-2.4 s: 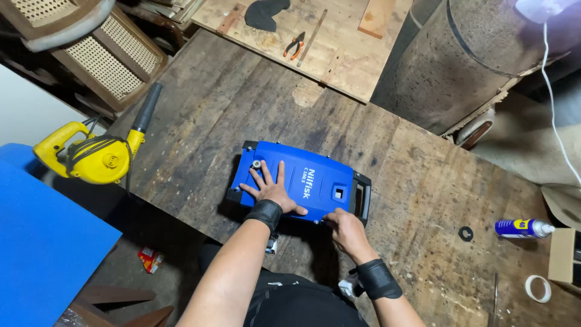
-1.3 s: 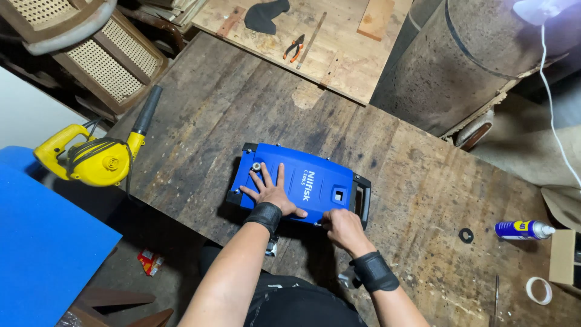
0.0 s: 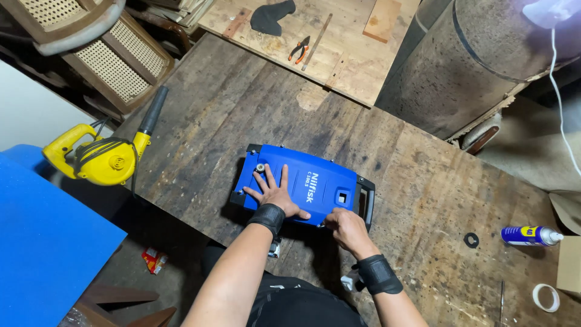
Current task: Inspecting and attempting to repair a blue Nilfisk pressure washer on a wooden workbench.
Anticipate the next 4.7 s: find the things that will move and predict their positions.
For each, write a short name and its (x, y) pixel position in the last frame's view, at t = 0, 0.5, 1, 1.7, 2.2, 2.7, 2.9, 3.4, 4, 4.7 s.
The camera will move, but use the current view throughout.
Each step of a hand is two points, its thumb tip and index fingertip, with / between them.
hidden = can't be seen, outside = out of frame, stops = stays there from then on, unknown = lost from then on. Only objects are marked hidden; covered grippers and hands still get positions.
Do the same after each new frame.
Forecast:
right hand: (335, 227)/(327, 224) (320, 235)/(325, 234) (334, 226)/(327, 224) (331, 226)/(325, 223) (325, 236)/(327, 231) (331, 228)/(327, 227) (323, 233)/(327, 231) (332, 228)/(327, 223) (332, 224)/(321, 223) (329, 234)/(332, 232)

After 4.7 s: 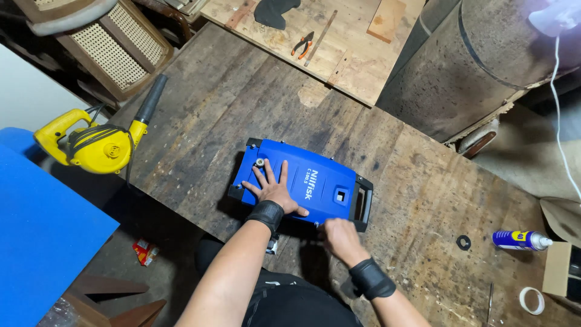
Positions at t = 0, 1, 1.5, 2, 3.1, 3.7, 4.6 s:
right hand: (326, 233)/(329, 231) (327, 226)/(322, 223) (333, 223)/(322, 223) (331, 226)/(324, 225) (327, 224)/(320, 224) (326, 229)/(326, 227) (325, 229)/(320, 225)

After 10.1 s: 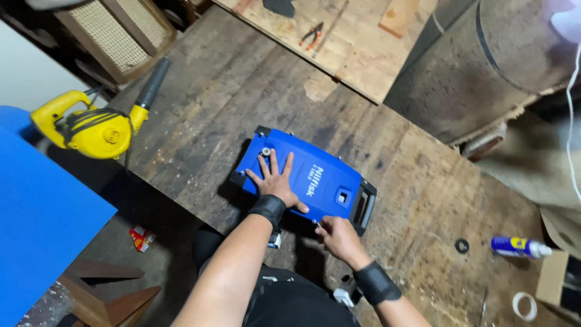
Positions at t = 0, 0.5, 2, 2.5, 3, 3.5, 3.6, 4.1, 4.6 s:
right hand: (318, 230)/(322, 232) (324, 223)/(320, 221) (318, 230)/(323, 233) (321, 222)/(316, 221) (325, 222)/(316, 219) (315, 230)/(319, 230) (318, 231)/(318, 228) (329, 222)/(324, 217) (328, 221)/(322, 219)

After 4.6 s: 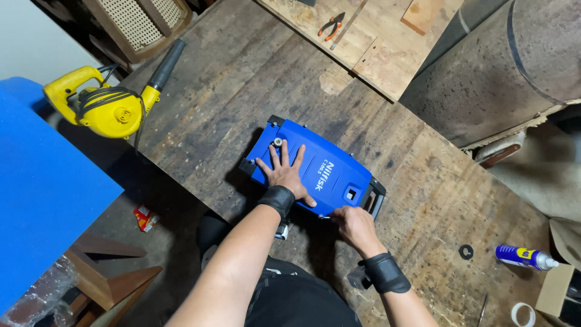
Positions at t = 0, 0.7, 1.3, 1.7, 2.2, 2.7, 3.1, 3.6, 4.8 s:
right hand: (337, 218)/(331, 216) (335, 223)/(334, 220) (333, 220)/(333, 217) (332, 221)/(333, 218) (322, 228)/(326, 228) (345, 226)/(339, 218) (341, 218)/(336, 215) (341, 216)/(335, 214) (337, 226)/(337, 223)

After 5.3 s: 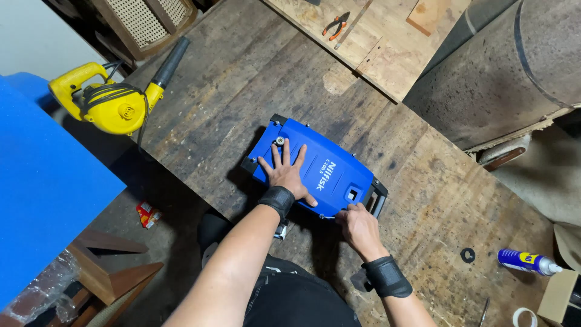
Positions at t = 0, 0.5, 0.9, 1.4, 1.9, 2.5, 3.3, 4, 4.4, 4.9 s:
right hand: (341, 220)/(337, 219) (341, 221)/(336, 220) (342, 217)/(340, 217) (337, 224)/(340, 227) (323, 236)/(328, 236) (323, 229)/(331, 232) (337, 224)/(339, 224) (327, 234)/(328, 233) (343, 224)/(340, 224) (341, 224)/(336, 223)

